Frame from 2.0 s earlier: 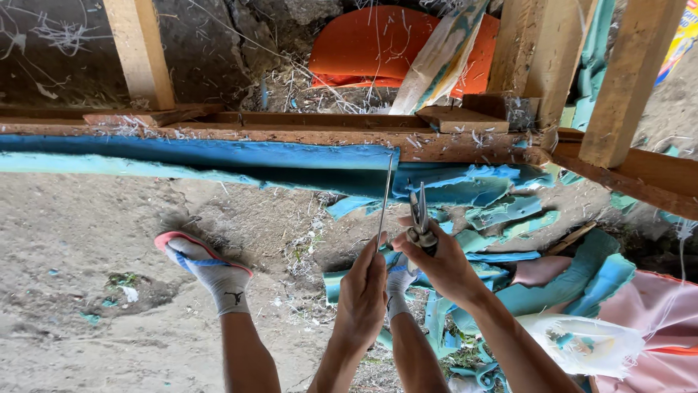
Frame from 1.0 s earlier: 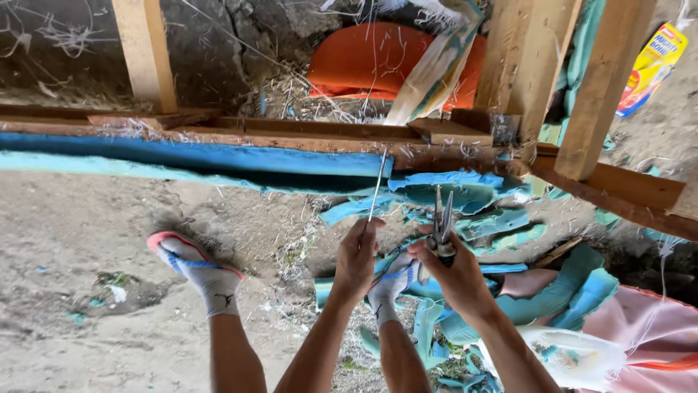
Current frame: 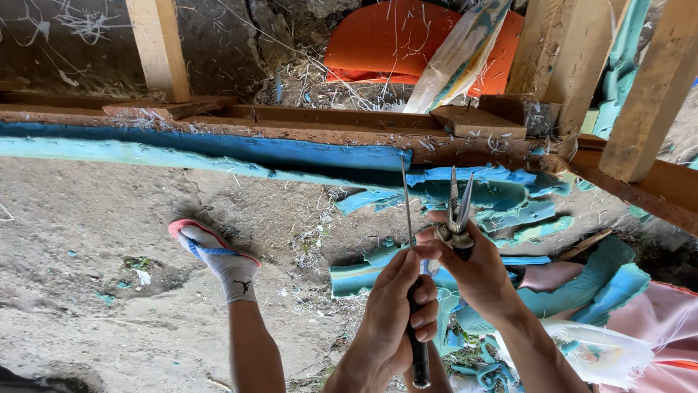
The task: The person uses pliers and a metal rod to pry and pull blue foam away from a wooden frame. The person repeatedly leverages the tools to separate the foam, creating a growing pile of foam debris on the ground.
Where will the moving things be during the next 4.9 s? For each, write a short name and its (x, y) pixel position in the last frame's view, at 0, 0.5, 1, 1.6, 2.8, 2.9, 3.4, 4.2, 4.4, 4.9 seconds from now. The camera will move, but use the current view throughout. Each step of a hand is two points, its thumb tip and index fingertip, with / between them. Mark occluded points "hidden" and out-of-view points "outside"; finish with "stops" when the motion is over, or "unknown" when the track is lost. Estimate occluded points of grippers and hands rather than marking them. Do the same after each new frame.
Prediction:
needle-nose pliers: (456, 231) (457, 227) (466, 229) (432, 234) (423, 240) (409, 261) (437, 215) (445, 209) (446, 200) (425, 205)
metal rod with black handle: (411, 246) (410, 246) (401, 223) (379, 187) (348, 258) (342, 254) (335, 254) (331, 255) (337, 256) (347, 234)
long blue foam strip: (329, 164) (329, 164) (329, 164) (329, 166) (312, 161) stops
left hand: (410, 256)/(436, 256) (406, 256)/(427, 264) (400, 238)/(413, 243) (381, 182)/(388, 196) (344, 293)/(342, 259) (342, 288)/(342, 254) (334, 286)/(340, 262) (327, 290)/(335, 270) (331, 289)/(338, 270) (340, 263)/(349, 245)
right hand: (436, 241)/(434, 218) (436, 236)/(435, 212) (443, 238)/(441, 217) (412, 246)/(411, 224) (399, 235)/(411, 227) (390, 254)/(399, 245) (416, 230)/(425, 212) (434, 230)/(453, 207) (444, 227)/(457, 196) (458, 220)/(453, 205)

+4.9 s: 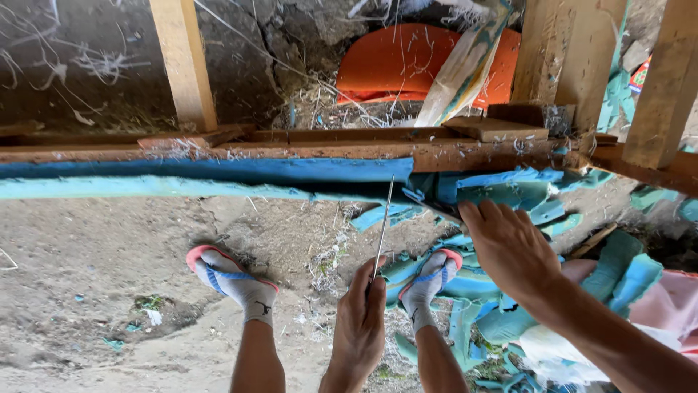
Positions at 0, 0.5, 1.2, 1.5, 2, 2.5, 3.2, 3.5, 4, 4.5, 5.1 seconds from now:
needle-nose pliers: (449, 215) (466, 220) (459, 233) (458, 233) (455, 230) (457, 229) (453, 233) (450, 232) (447, 226) (429, 212) (453, 219)
metal rod with black handle: (380, 249) (394, 232) (430, 255) (404, 223) (404, 237) (403, 245) (401, 233) (395, 200) (378, 240) (364, 274) (374, 247)
left hand: (376, 279)/(381, 260) (389, 259)/(402, 249) (435, 273)/(456, 266) (406, 232)/(422, 240) (404, 249)/(416, 270) (401, 262)/(415, 288) (405, 241)/(415, 268) (397, 191)/(404, 208) (369, 236)/(377, 251) (361, 293)/(373, 311) (375, 270)/(389, 259)
right hand: (483, 226)/(477, 213) (456, 240)/(457, 225) (445, 248)/(440, 230) (446, 251)/(442, 234) (437, 240)/(437, 239) (439, 240)/(438, 233) (438, 242)/(434, 228) (440, 241)/(436, 225) (438, 247)/(431, 236) (424, 217)/(432, 210) (441, 231)/(443, 217)

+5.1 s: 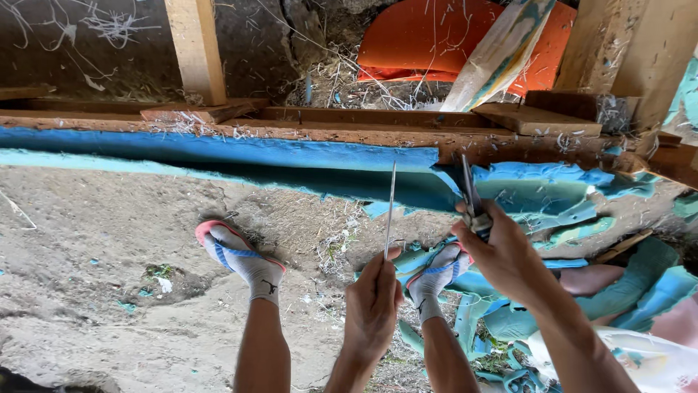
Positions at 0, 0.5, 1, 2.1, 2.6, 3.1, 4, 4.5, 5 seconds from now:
needle-nose pliers: (476, 216) (463, 186) (461, 209) (446, 201) (413, 202) (411, 212) (471, 258) (469, 250) (435, 233)
metal rod with black handle: (387, 240) (379, 247) (377, 246) (370, 267) (367, 245) (396, 242) (400, 223) (400, 224) hidden
left hand: (387, 265)/(402, 253) (380, 274)/(393, 263) (377, 272)/(392, 261) (368, 294)/(384, 283) (369, 273)/(382, 257) (395, 258)/(416, 257) (400, 233)/(411, 257) (400, 229)/(408, 254) (383, 239)/(396, 254)
right hand: (461, 228)/(464, 213) (484, 201)/(484, 188) (455, 233)/(467, 217) (433, 225)/(427, 224) (425, 206)/(431, 198) (407, 225)/(419, 209) (444, 271)/(446, 260) (440, 262)/(444, 254) (420, 253)/(410, 237)

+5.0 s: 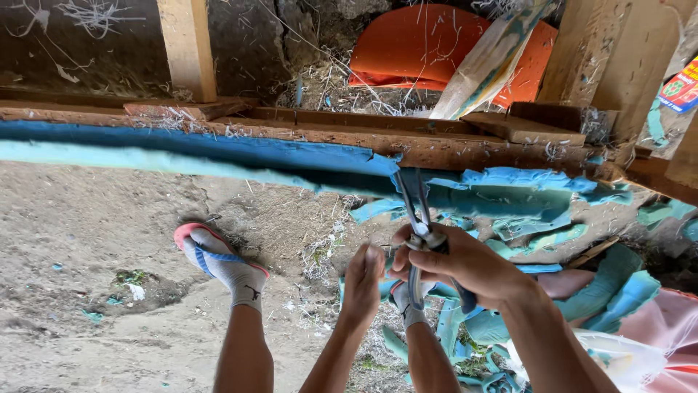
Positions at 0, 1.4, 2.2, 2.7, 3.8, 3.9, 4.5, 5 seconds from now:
needle-nose pliers: (425, 237) (399, 198) (441, 212) (412, 202) (413, 207) (405, 210) (415, 226) (415, 223)
metal rod with black handle: hidden (345, 205) (388, 151) (358, 167) (351, 256) (354, 252) (356, 247) (367, 248)
left hand: (373, 243)/(385, 259) (346, 231)/(367, 245) (389, 174)/(376, 164) (388, 182)/(375, 168) (348, 271)/(369, 279) (348, 275)/(368, 282) (352, 263)/(376, 276) (366, 263)/(388, 273)
right hand: (411, 257)/(400, 241) (392, 190)/(401, 180) (421, 235)/(419, 226) (396, 214)/(413, 216) (398, 228)/(397, 221) (390, 227)/(393, 222) (389, 239)/(392, 225) (390, 234)/(394, 223)

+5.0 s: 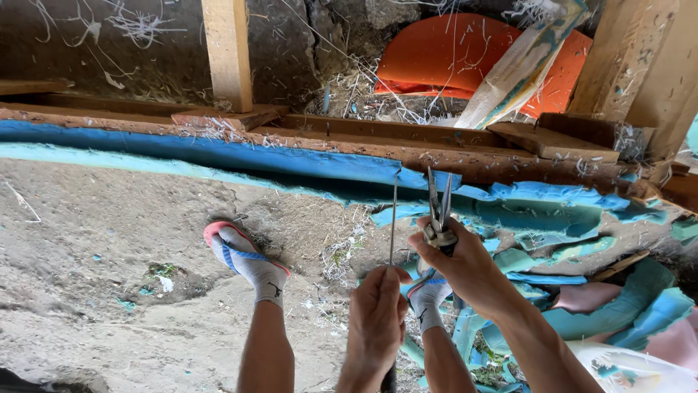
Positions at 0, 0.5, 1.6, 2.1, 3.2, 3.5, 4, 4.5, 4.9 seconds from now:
needle-nose pliers: (440, 231) (437, 246) (426, 233) (409, 218) (429, 264) (443, 267) (454, 266) (447, 220) (446, 195)
metal rod with black handle: (392, 254) (385, 220) (366, 265) (369, 262) (368, 255) (374, 255) (374, 203) (347, 261) (337, 269)
left hand: (390, 270)/(411, 280) (379, 229)/(395, 242) (355, 284)/(365, 303) (359, 279)/(371, 297) (363, 271)/(371, 239) (369, 267)/(380, 242) (370, 216)/(386, 215) (342, 278)/(360, 295) (331, 288)/(351, 307)
right hand: (415, 242)/(418, 230) (416, 257)/(416, 241) (411, 254)/(402, 243) (390, 213)/(397, 216) (408, 276)/(400, 256) (419, 274)/(413, 254) (431, 271)/(426, 255) (440, 240)/(452, 231) (470, 214)/(473, 204)

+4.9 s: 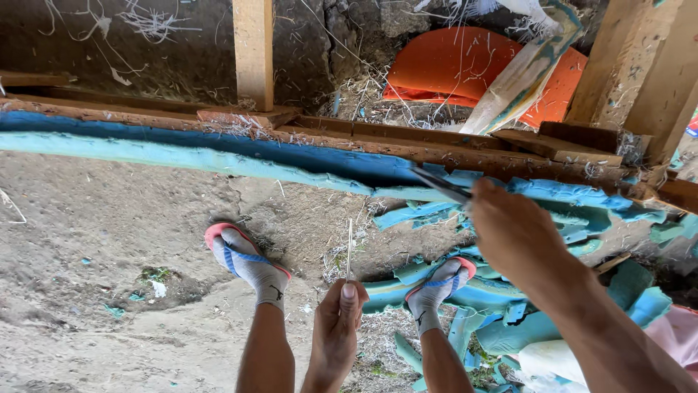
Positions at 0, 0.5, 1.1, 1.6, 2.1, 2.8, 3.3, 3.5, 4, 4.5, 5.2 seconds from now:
needle-nose pliers: (458, 195) (428, 214) (419, 215) (422, 219) (423, 223) (422, 216) (424, 221) (422, 222) (428, 219) (445, 245) (410, 210)
metal rod with black handle: (349, 267) (339, 237) (392, 165) (392, 245) (389, 249) (384, 229) (405, 251) (408, 241) (383, 197) (343, 198) (344, 212)
left hand: (345, 287)/(363, 306) (362, 249)/(360, 258) (386, 195)/(374, 194) (392, 259)/(411, 271) (390, 258)/(410, 270) (382, 242)/(396, 261) (405, 258)/(420, 283) (407, 251)/(422, 275) (384, 198)/(391, 216) (342, 211)/(352, 234) (344, 233)/(358, 255)
right hand: (482, 214)/(484, 204) (463, 231)/(459, 217) (432, 239)/(437, 222) (425, 239)/(437, 230) (424, 239)/(438, 230) (423, 230)/(433, 219) (421, 232)/(432, 221) (422, 234)/(431, 225) (424, 238)/(430, 223) (432, 263)/(424, 244) (390, 216)/(397, 215)

